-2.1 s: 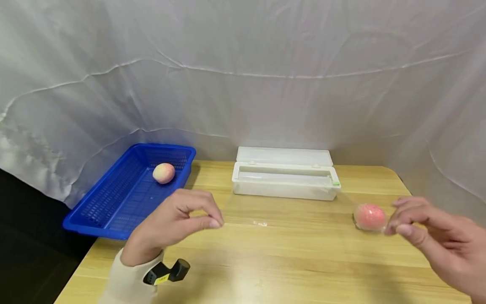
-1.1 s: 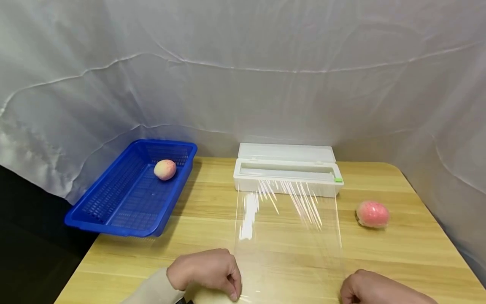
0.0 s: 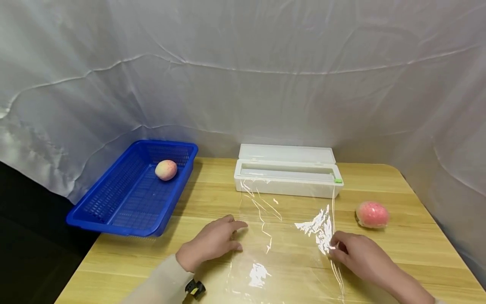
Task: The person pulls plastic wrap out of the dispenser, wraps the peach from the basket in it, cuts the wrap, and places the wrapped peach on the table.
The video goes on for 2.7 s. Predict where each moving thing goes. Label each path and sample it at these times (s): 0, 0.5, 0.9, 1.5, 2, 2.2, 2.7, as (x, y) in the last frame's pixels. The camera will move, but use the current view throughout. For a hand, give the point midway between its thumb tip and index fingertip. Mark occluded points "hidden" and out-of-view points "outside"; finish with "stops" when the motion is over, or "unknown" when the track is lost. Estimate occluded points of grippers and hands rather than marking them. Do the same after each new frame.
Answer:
left hand: (246, 239) (249, 240) (249, 241) (245, 239) (226, 196) (205, 171) unknown
right hand: (330, 253) (330, 241) (327, 241) (326, 240) (319, 238) (318, 238) unknown

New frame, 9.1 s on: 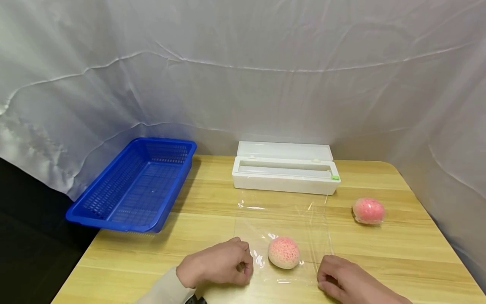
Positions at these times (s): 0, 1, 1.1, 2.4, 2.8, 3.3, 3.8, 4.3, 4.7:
clear plastic wrap sheet: (283, 232) (282, 226) (282, 225) (290, 215) (289, 212) (283, 212) (284, 210) (284, 206) (280, 205)
pink and yellow peach: (283, 253) (285, 253) (286, 252) (280, 235) (278, 232) (280, 227) (282, 224) (284, 217) (279, 212)
left hand: (247, 279) (281, 257) (286, 257) (285, 228) (283, 225) (274, 204) (284, 227) (284, 219) (284, 214)
right hand: (321, 285) (320, 265) (320, 264) (292, 237) (282, 236) (284, 227) (282, 224) (282, 213) (282, 216)

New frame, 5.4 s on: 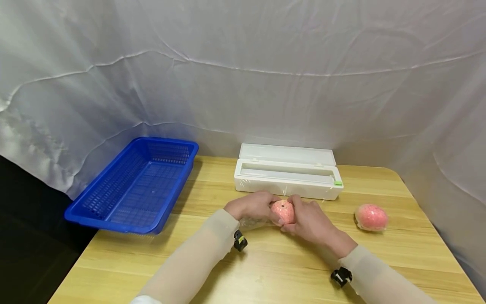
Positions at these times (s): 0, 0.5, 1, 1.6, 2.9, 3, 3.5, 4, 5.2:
clear plastic wrap sheet: (284, 209) (283, 207) (280, 207) (284, 205) (284, 199) (284, 199) (287, 201) (293, 204) (296, 204)
pink and yellow peach: (283, 213) (282, 210) (282, 208) (284, 206) (283, 199) (283, 199) stops
left hand: (283, 216) (275, 205) unknown
right hand: (286, 215) (286, 211) (287, 208) (287, 206) (288, 200) (287, 201) (290, 201) (326, 182) (333, 186)

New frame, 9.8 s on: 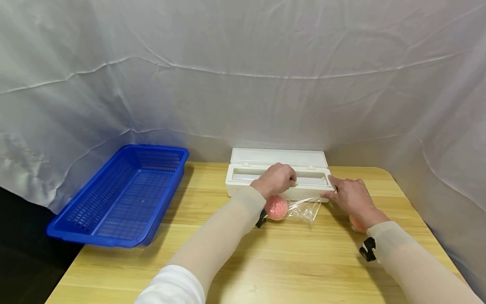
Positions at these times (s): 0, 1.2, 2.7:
green slide cutter: (294, 183) (284, 183) (278, 182)
left hand: (293, 184) (284, 184) (279, 184)

